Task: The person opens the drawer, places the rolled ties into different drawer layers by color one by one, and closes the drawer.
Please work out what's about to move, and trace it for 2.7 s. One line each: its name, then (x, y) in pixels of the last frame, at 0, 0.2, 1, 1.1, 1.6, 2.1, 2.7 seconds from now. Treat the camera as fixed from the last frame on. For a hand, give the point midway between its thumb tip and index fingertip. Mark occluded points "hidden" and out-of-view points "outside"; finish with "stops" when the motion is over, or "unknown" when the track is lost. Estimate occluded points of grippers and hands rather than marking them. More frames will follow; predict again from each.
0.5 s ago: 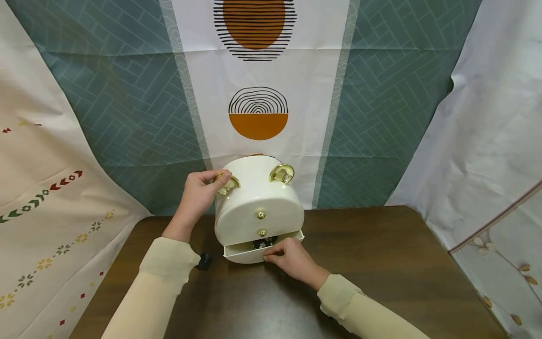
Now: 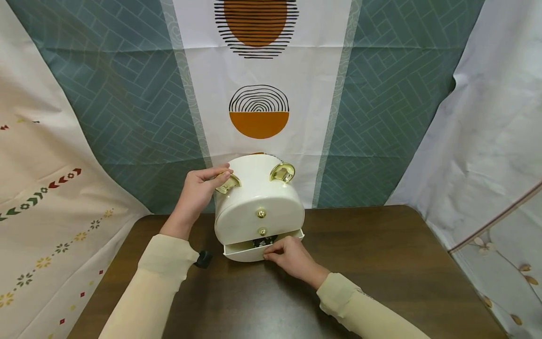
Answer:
right hand: (261, 256) (261, 255) (260, 250) stops

